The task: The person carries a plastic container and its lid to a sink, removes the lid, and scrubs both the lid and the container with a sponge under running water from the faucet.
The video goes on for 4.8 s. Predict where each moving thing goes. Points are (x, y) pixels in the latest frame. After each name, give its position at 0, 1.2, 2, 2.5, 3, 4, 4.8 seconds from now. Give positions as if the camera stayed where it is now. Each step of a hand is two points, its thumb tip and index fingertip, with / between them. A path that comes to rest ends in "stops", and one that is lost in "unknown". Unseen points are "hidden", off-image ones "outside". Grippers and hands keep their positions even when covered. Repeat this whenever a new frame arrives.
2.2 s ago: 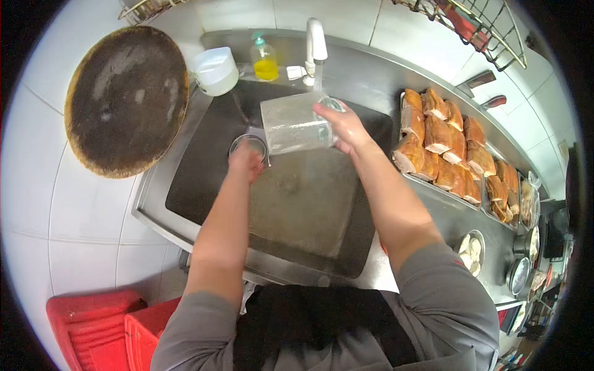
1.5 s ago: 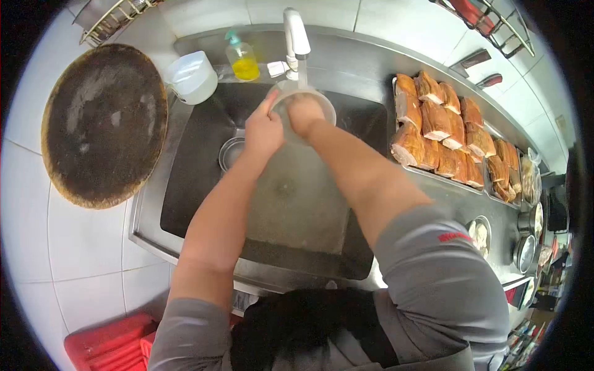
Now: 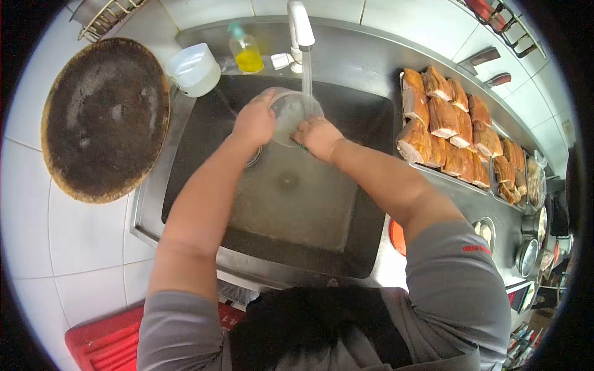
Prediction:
clear plastic container: (292, 115) (299, 121) (300, 129) (298, 112) (294, 120) (278, 118) (290, 163)
blue-green sponge: (299, 135) hidden hidden (281, 106) (280, 111) (277, 124) (278, 129)
left hand: (266, 110)/(263, 88) (265, 124)/(266, 102) (268, 121)/(271, 112) (268, 122)/(270, 113) (266, 105)/(269, 97) (264, 94)/(259, 98) (261, 155)/(264, 160)
right hand: (301, 142)/(292, 138) (284, 129)/(286, 128) (282, 144)/(283, 135) (287, 101)/(291, 98) (275, 136)/(278, 133) (280, 135)/(276, 120) (283, 133)/(284, 122)

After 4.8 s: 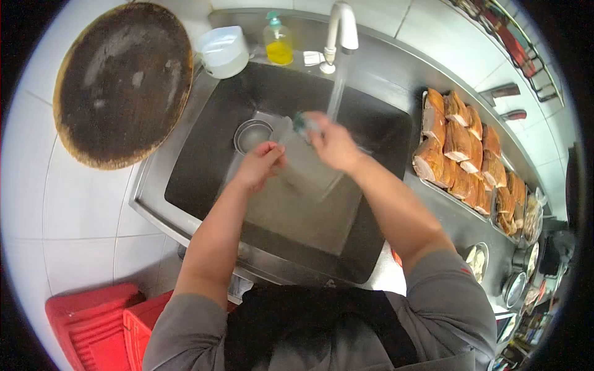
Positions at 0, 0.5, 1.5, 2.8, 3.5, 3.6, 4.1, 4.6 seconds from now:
clear plastic container: (308, 160) (284, 151) (270, 146) (327, 207) (329, 201) (335, 200) (314, 174) (303, 168)
blue-green sponge: (303, 124) (211, 36) (252, 105) (290, 150) (310, 138) (313, 137) (298, 144) (307, 126)
left hand: (281, 147)/(283, 152) (257, 148)/(264, 160) (254, 149)/(261, 143) (298, 193)/(301, 189) (310, 192)/(311, 191) (306, 197)/(309, 195) (286, 176)/(293, 174) (255, 174)/(269, 171)
right hand: (309, 128)/(310, 118) (212, 22)/(218, 18) (246, 95)/(251, 81) (289, 147)/(294, 144) (282, 154)/(292, 151) (296, 127)/(295, 134) (298, 158)/(294, 145) (314, 130)/(293, 137)

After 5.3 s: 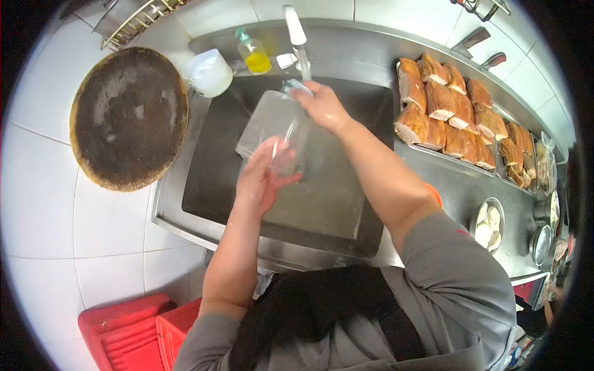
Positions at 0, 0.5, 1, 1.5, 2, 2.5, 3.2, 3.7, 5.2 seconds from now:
clear plastic container: (273, 132) (270, 140) (268, 143) (297, 128) (298, 132) (277, 137) (286, 132) (293, 115) (286, 157)
blue-green sponge: (296, 89) (295, 120) (321, 136) (303, 136) (279, 138) (285, 166) (296, 151) (290, 142) (270, 142)
left hand: (264, 147)/(277, 142) (232, 156)/(252, 149) (238, 153)/(257, 145) (243, 143)/(243, 144) (273, 145)/(270, 121) (254, 131)/(257, 116) (267, 131)/(269, 109) (277, 126)/(259, 120) (263, 154)/(269, 146)
right hand: (294, 98)/(288, 91) (294, 130)/(283, 109) (319, 117)/(311, 120) (294, 148)/(296, 138) (279, 135)/(275, 141) (280, 161)/(275, 155) (296, 154)/(296, 153) (299, 147)/(291, 140) (267, 138)/(265, 134)

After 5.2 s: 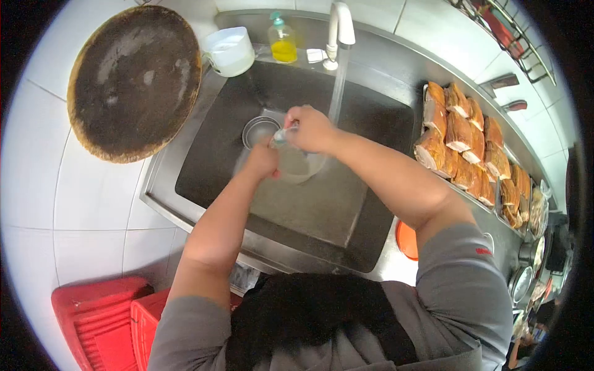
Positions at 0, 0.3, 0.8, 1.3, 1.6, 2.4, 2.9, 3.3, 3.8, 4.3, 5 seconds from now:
clear plastic container: (299, 156) (290, 166) (302, 154) (315, 123) (318, 77) (316, 101) (328, 102) (335, 108) (318, 117) (322, 101) (323, 104)
blue-green sponge: (281, 136) (224, 43) stops
left hand: (277, 149)/(282, 141) (269, 165)/(273, 157) (282, 145)/(286, 148) (296, 113)/(296, 111) (338, 89)/(335, 76) (288, 82)/(300, 90) (225, 171)/(217, 162) (214, 206)/(201, 189) (211, 205)/(198, 192) (208, 204)/(197, 193) (205, 202)/(195, 193)
right hand: (287, 133)/(285, 128) (294, 31)/(284, 37) (329, 69)/(324, 70) (325, 62)/(324, 71) (338, 65)/(326, 70) (321, 84)/(317, 88) (332, 102)/(329, 101) (335, 102)/(334, 102) (337, 84)/(339, 93) (353, 78)/(338, 84) (334, 87)/(329, 84)

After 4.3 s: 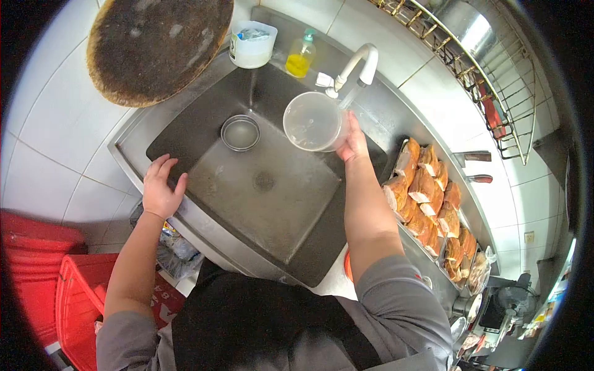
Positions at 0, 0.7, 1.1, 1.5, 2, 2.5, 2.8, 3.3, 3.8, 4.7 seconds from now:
clear plastic container: (316, 122) (317, 124) (323, 123) (334, 108) (338, 104) (335, 112) (336, 112) (337, 115) (346, 171) (330, 126)
left hand: (181, 176)/(174, 161) (178, 173)/(171, 161) (198, 159)/(191, 145) (330, 101)/(306, 100) (318, 97)/(322, 82) (313, 113)/(317, 93) (311, 113)/(317, 92) (320, 98)/(314, 99) (293, 136)/(290, 135) (297, 129)/(293, 131)
right hand: (352, 112)/(336, 112) (334, 113)/(330, 109) (348, 110)/(345, 112) (330, 111)/(327, 109) (339, 139)/(334, 124) (325, 109)/(323, 110) (315, 115)/(313, 108) (338, 137)/(334, 134) (338, 172)/(323, 162) (342, 103)/(344, 111)

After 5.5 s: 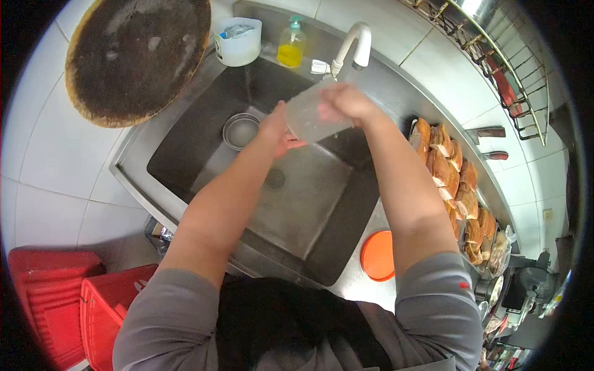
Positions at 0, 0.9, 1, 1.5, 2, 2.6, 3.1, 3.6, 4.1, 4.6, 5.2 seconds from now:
clear plastic container: (318, 111) (313, 123) (326, 116) (314, 112) (307, 124) (325, 111) (345, 124) (316, 236) (333, 185) (369, 198) (357, 144)
left hand: (286, 102)/(296, 114) (197, 194)/(195, 187) (199, 200)/(197, 192) (231, 196)/(227, 185) (293, 117)/(277, 106) (297, 115)/(289, 121) (315, 119)/(313, 123) (293, 153)/(294, 156) (297, 164)/(300, 161) (303, 163)/(310, 170) (335, 128)/(324, 127)
right hand: (323, 93)/(322, 100) (327, 117)/(325, 117) (326, 114)/(325, 113) (346, 96)/(340, 102) (334, 103)/(323, 107) (335, 109)/(336, 110) (359, 155)/(372, 138) (304, 223)/(338, 190) (331, 124)/(336, 145) (425, 190)/(390, 194) (366, 173)/(375, 161)

